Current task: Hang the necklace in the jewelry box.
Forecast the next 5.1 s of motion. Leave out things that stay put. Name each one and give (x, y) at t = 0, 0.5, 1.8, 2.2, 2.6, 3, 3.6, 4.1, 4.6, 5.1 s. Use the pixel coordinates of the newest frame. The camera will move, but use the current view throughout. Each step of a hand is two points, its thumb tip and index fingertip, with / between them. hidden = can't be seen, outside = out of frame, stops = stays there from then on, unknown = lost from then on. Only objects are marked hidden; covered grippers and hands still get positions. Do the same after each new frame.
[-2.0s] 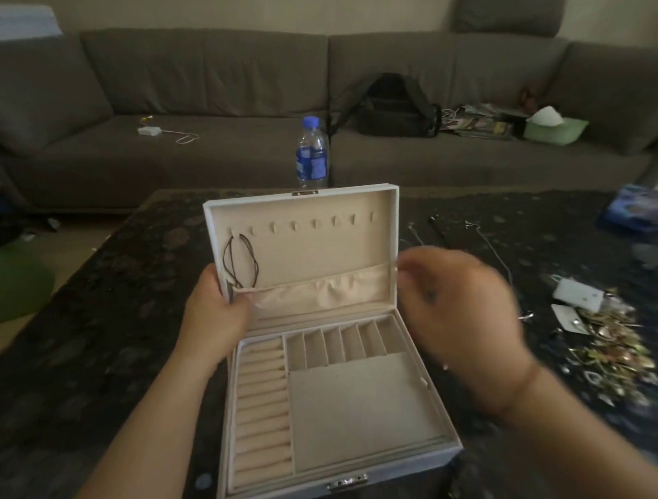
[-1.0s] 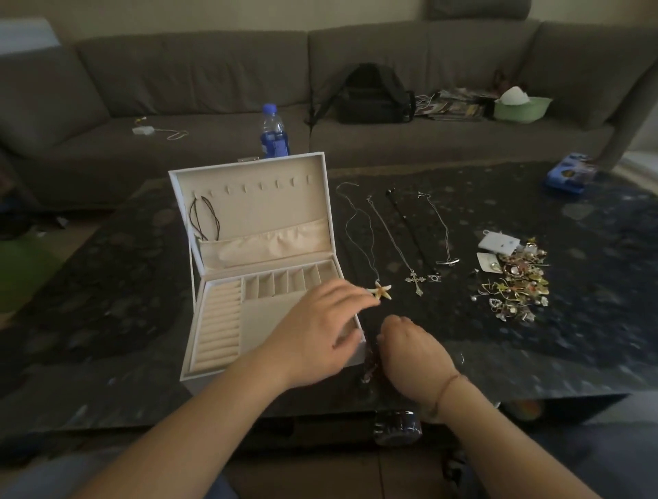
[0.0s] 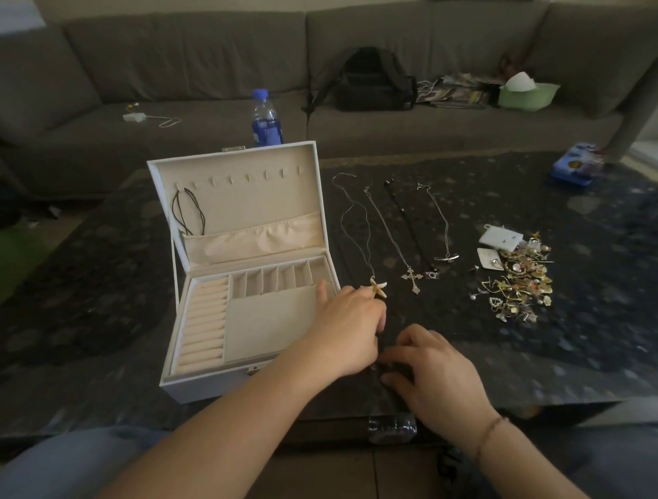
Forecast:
black cord necklace with dark pendant: (378, 362) (371, 368) (269, 238) (268, 232) (228, 227) (198, 189) (170, 203) (189, 198) (211, 180) (202, 168)
left hand: (371, 327)/(384, 322) (371, 305)/(383, 307) (229, 257)/(237, 269) (251, 206)/(279, 210) (237, 176)/(257, 187) (180, 119)/(199, 138) (154, 125)/(168, 146) (176, 154)/(187, 167) (209, 228)/(219, 212) (208, 236)/(220, 236)
right hand: (379, 373)/(371, 354) (375, 364)/(363, 353) (316, 169)/(318, 198) (222, 128)/(244, 152) (232, 123)/(257, 145) (230, 140)/(230, 165) (143, 107)/(169, 156) (160, 120)/(168, 142) (187, 102)/(198, 124) (172, 91)/(184, 105)

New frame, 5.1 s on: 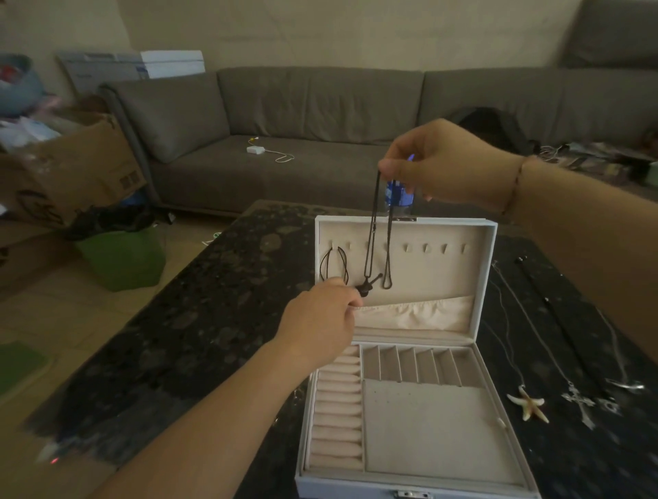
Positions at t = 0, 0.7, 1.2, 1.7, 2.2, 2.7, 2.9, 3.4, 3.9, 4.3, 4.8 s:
black cord necklace with dark pendant: (377, 239) (364, 272) (357, 262) (356, 259) (355, 260) (353, 266) stops
starfish pendant necklace: (507, 348) (507, 348) (507, 348) (507, 348) (507, 348) (507, 348) (507, 348) (507, 348) (528, 328) (571, 335) outside
left hand: (353, 302)/(363, 303) (357, 283)/(352, 280) (364, 269)/(348, 285) (354, 275)/(353, 279) (355, 285)/(350, 290) (341, 300)/(354, 297) (345, 296)/(356, 290) (408, 326)/(414, 326) (528, 367)/(531, 369) (602, 425)/(625, 361) (607, 275)/(588, 306)
right hand: (375, 162)/(385, 178) (352, 231)/(358, 228) (353, 232)/(361, 234) (353, 230)/(359, 231) (357, 229)/(357, 230) (364, 310)/(357, 292) (358, 313)/(352, 298) (544, 354)/(530, 342) (520, 402)/(522, 387) (600, 422)/(590, 415) outside

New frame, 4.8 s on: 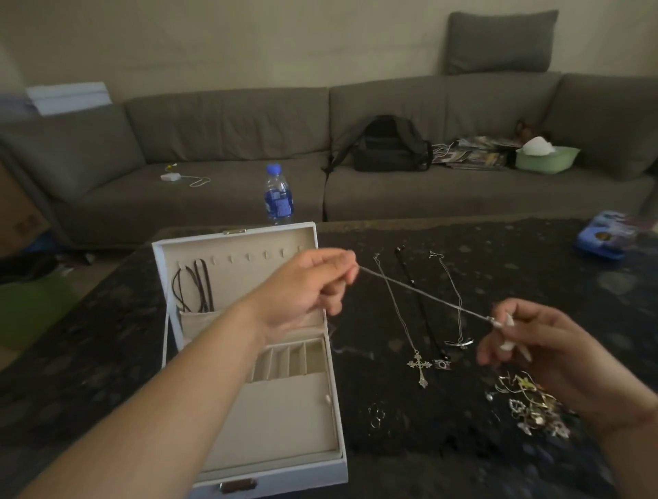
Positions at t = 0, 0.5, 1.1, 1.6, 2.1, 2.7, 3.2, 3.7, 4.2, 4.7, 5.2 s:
starfish pendant necklace: (427, 295) (373, 303) (137, 314) (127, 267) (183, 239) (178, 253) (175, 256) (178, 263) (191, 262) (180, 249) (174, 261)
left hand: (355, 258)/(349, 286) (331, 194)/(313, 237) (190, 142)/(183, 190) (126, 169)/(131, 203) (146, 237)/(163, 256) (207, 307)/(214, 298) (213, 316)/(219, 313) (203, 284)/(211, 277) (216, 273)/(228, 279) (225, 265)/(231, 275) (202, 250)/(210, 265)
right hand: (509, 346)/(499, 334) (434, 407)/(429, 395) (204, 163)/(143, 215) (184, 290)/(163, 320) (229, 260)/(218, 275) (212, 254)/(204, 267) (211, 253)/(204, 267) (221, 290)/(207, 305) (230, 287)/(217, 277) (189, 218)/(198, 224) (207, 226)/(206, 212)

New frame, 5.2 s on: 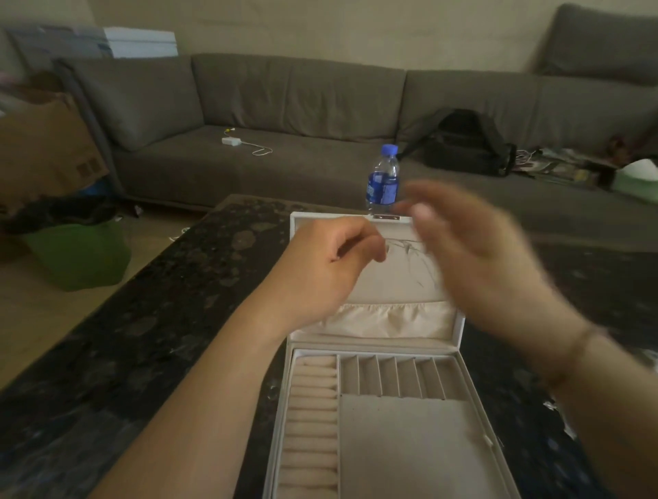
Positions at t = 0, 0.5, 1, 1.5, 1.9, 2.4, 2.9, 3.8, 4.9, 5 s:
starfish pendant necklace: (396, 250) (355, 250) (353, 246) (351, 271) (353, 284) (356, 287) (381, 292) (376, 282) (351, 285) (349, 282)
left hand: (379, 236)/(388, 257) (333, 238)/(336, 236) (341, 232)/(344, 235) (348, 279)/(347, 280) (363, 298)/(366, 301) (365, 303)/(371, 310) (364, 310)/(358, 292) (355, 349)/(365, 341) (342, 306)/(348, 296) (336, 306)/(343, 301)
right hand: (411, 208)/(398, 190) (374, 239)/(374, 253) (366, 242)/(383, 264) (385, 321)/(383, 309) (366, 322)/(361, 330) (366, 284)/(363, 315) (376, 290)/(376, 307) (383, 265)/(372, 284) (361, 295)/(369, 319) (357, 297)/(361, 321)

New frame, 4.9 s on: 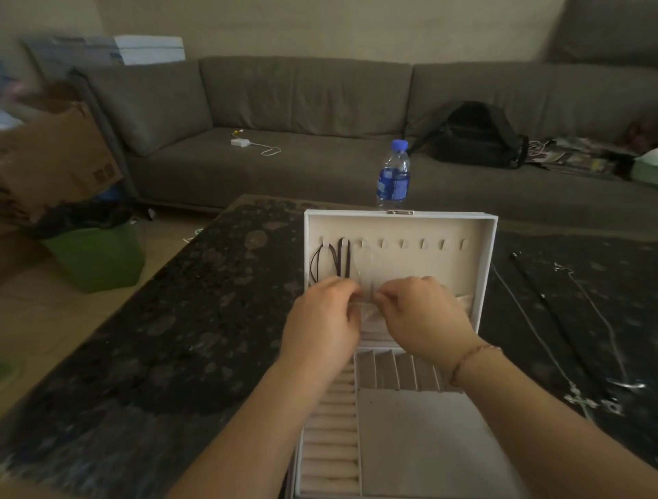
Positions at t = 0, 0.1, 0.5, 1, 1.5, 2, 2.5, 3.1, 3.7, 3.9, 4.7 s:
starfish pendant necklace: (365, 280) (363, 277) (368, 269) (364, 264) stops
left hand: (356, 301)/(363, 291) (351, 301)/(357, 296) (361, 300)/(369, 288) (369, 297)/(368, 274) (369, 291)/(353, 227) (371, 293)/(358, 233) (372, 303)/(368, 299) (368, 303)/(364, 305) (347, 304)/(361, 300) (310, 289)/(312, 270) (337, 308)/(320, 270)
right hand: (376, 290)/(383, 314) (371, 292)/(376, 315) (362, 279)/(370, 297) (368, 247)/(377, 250) (373, 229)/(377, 235) (377, 253)/(379, 265) (371, 300)/(382, 307) (383, 294)/(376, 297) (397, 330)/(395, 314) (384, 313)/(381, 292) (358, 316)/(362, 293)

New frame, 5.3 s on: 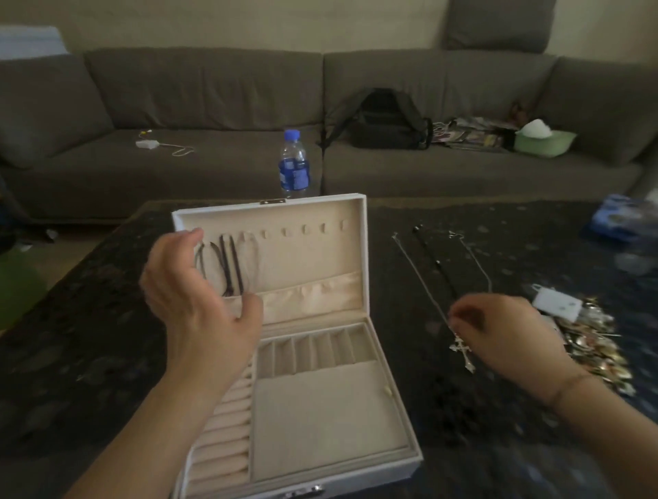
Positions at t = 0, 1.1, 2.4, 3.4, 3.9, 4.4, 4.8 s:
silver cross pendant necklace: (435, 305) (439, 300) (360, 306) (272, 227) (275, 238) (296, 274) (305, 281)
left hand: (248, 296)/(200, 236) (452, 342)/(465, 334) (366, 280)/(366, 313) (245, 222)/(229, 250) (251, 239)/(242, 264) (295, 296)/(301, 312) (303, 312)/(300, 315)
right hand: (448, 319)/(446, 317) (477, 328)/(465, 328) (381, 272)/(346, 334) (286, 216)/(296, 244) (286, 231)/(303, 261) (293, 280)/(283, 286) (294, 282)/(292, 297)

